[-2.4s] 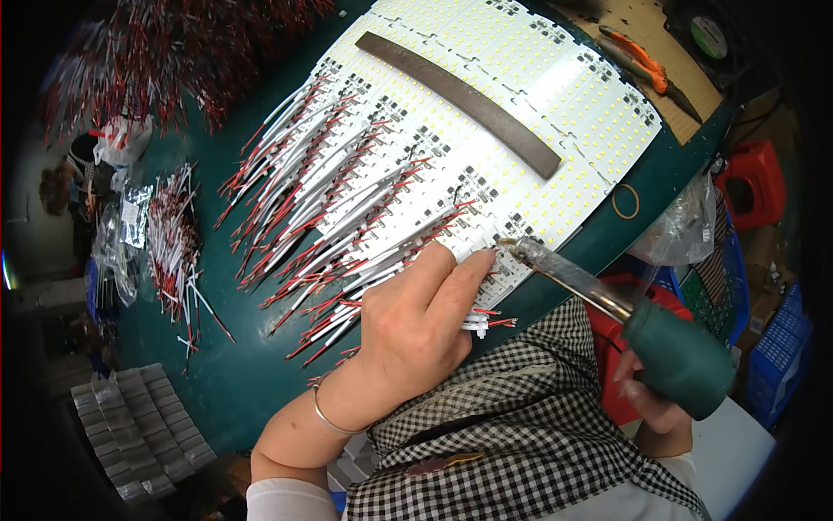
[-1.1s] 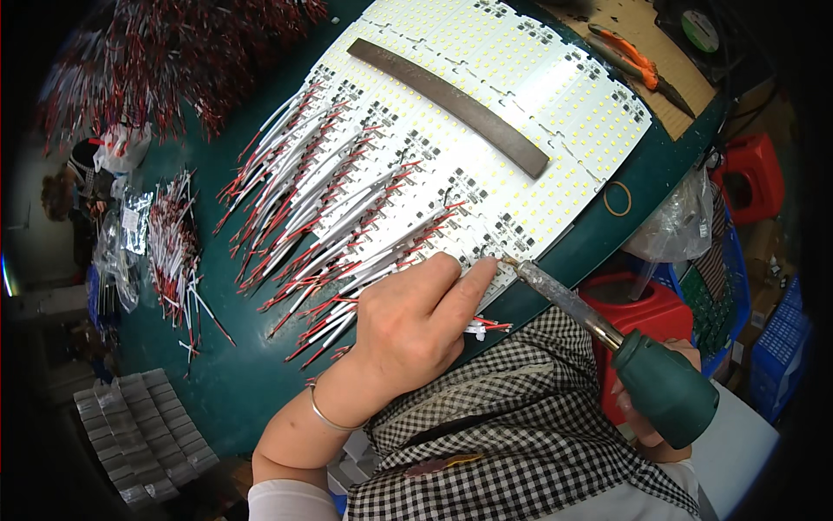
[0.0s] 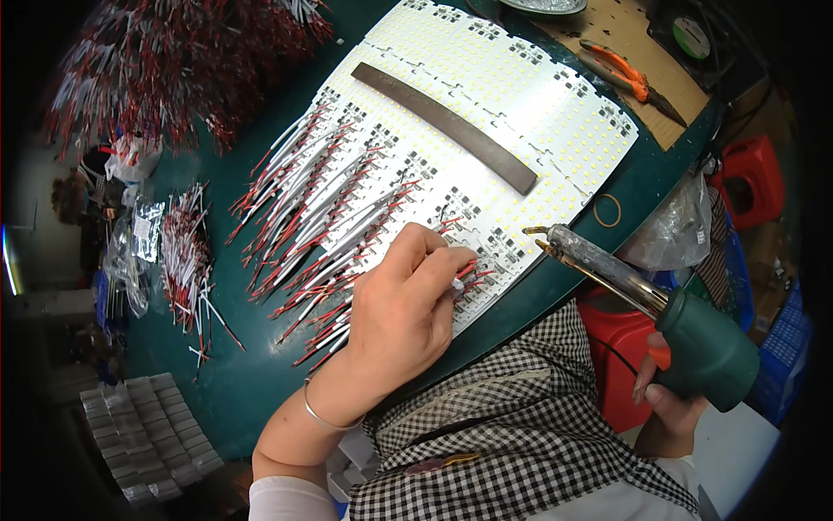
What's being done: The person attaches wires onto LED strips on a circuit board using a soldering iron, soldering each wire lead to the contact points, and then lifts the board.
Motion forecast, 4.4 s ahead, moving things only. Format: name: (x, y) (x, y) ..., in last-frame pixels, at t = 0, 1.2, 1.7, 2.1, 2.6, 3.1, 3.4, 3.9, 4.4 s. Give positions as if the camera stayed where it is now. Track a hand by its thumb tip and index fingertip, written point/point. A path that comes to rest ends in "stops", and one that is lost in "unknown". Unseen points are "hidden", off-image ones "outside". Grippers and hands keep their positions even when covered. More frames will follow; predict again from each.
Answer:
green soldering gun: (683, 326) (659, 327) (656, 322) (655, 321) (635, 271) (573, 269) (567, 274) (622, 235) (689, 307)
small bunch of red and white wires: (461, 281) (476, 294) (475, 293) (474, 291) (452, 352) (452, 341) (451, 339) (470, 373) (486, 305)
single red and white wire lead: hidden hidden hidden hidden (503, 311) (507, 328) (507, 327) (524, 343) (489, 268)
left hand: (431, 282)/(465, 249) (436, 290)/(487, 254) (440, 294)/(483, 258) (443, 290)/(485, 253) (481, 320)/(494, 318) (496, 340)/(507, 328) (506, 340)/(506, 332) (507, 357)/(521, 335) (448, 306)/(494, 262)
right hand: (643, 395)/(674, 321) (619, 393)/(638, 334) (622, 387)/(636, 333) (624, 388)/(635, 334) (578, 364)/(592, 284) (527, 331)/(528, 310) (531, 326)/(535, 322) (547, 316)/(575, 247) (641, 379)/(656, 306)

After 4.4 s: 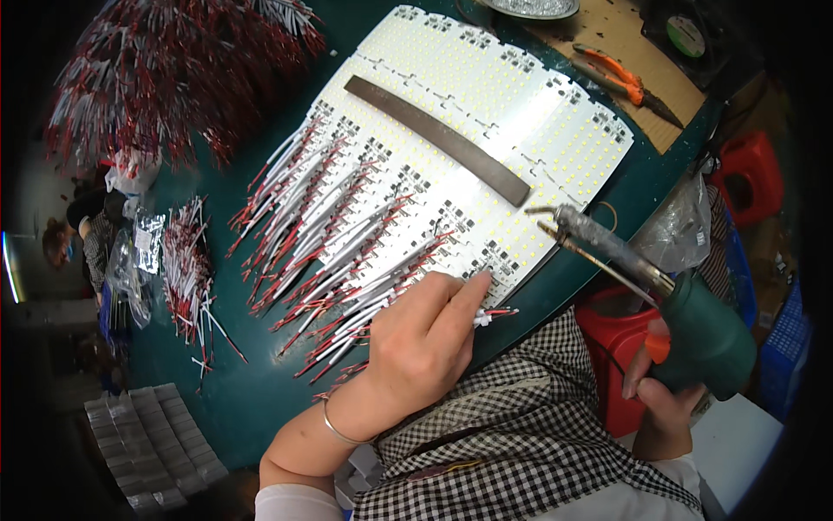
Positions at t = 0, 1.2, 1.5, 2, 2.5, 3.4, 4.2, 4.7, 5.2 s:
green soldering gun: (687, 313) (643, 343) (684, 319) (666, 356) (646, 358) (714, 298) (651, 42) (642, 46) (678, 46)
flat dark metal bar: (442, 134) (442, 134) (442, 134) (442, 134) (442, 134) (442, 134) (442, 134) (442, 134) (418, 123)
small bunch of red and white wires: (482, 317) (483, 304) (483, 304) (478, 320) (486, 320) (411, 367) (268, 396) (218, 333) (224, 320)
single red and white wire lead: (484, 279) (485, 271) (486, 272) (492, 277) (494, 278) (448, 316) stops
left hand: (444, 318)/(488, 274) (451, 310)/(487, 270) (451, 313)/(487, 273) (442, 314)/(492, 277) (459, 311)/(489, 276) (384, 363)/(417, 328) (273, 384)/(268, 386) (238, 319)/(225, 324) (229, 317)/(225, 318)
right hand: (638, 386)/(653, 313) (608, 394)/(623, 341) (644, 390)/(653, 320) (645, 400)/(655, 348) (622, 398)/(625, 366) (690, 374)/(686, 296) (645, 37)/(632, 40) (631, 61)/(639, 37) (459, 136)/(477, 112)

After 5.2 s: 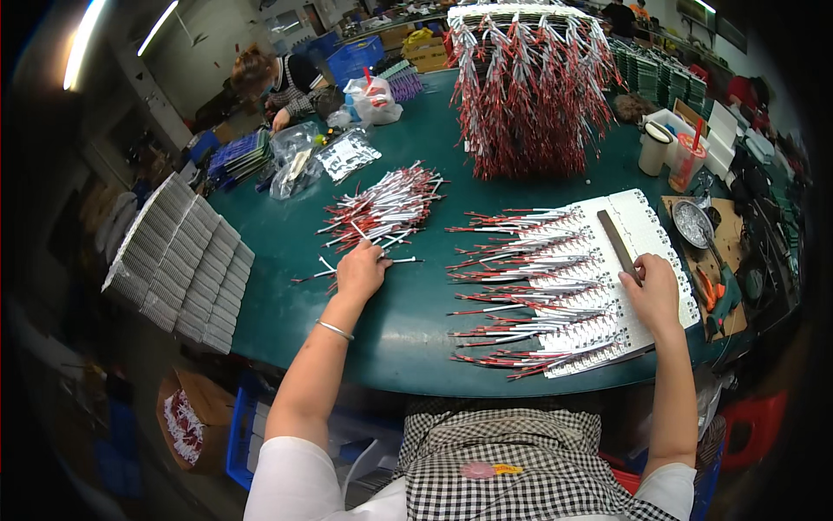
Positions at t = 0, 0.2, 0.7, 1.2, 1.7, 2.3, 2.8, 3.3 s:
white LED circuit board panel: (605, 280) (605, 280) (605, 280) (605, 280) (604, 279) (610, 278) (630, 269) (622, 295)
flat dark metal bar: (623, 257) (624, 254) (706, 335) (693, 345) hidden hidden hidden hidden
left hand: (384, 261)/(380, 259) (379, 255)/(382, 244) (534, 369)/(558, 320) (539, 375)/(551, 322) (591, 387)/(613, 328) unknown
right hand: (627, 276)/(640, 270) (622, 271)/(636, 267) (696, 361)/(706, 369) (695, 358)/(705, 354) (569, 202)/(582, 201) (558, 220)/(580, 214) (591, 219)/(614, 190) (641, 205)/(669, 218)

